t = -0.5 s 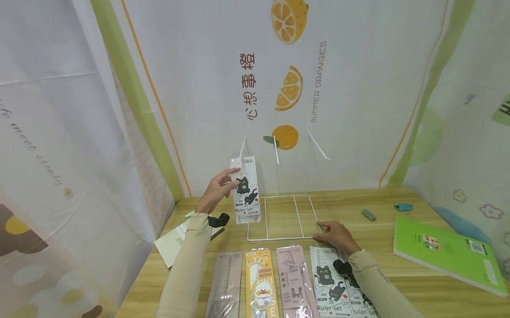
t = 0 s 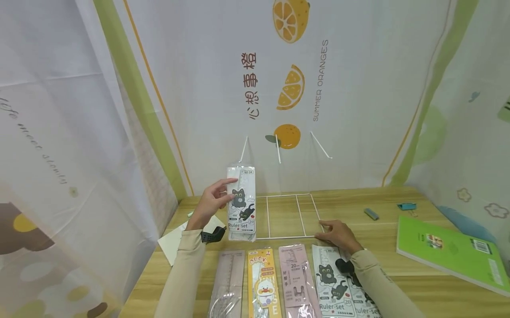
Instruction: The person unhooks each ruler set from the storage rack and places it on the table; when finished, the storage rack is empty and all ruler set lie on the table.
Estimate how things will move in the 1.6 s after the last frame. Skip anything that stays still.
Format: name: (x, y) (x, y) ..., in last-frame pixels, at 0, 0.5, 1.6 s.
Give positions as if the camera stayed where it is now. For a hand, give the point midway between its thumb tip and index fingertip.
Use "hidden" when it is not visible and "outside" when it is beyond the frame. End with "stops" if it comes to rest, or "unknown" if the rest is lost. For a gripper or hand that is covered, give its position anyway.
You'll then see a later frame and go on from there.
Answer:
white ruler set with black cats: (241, 202) (239, 205) (193, 294)
left hand: (235, 188) (232, 191) (192, 277)

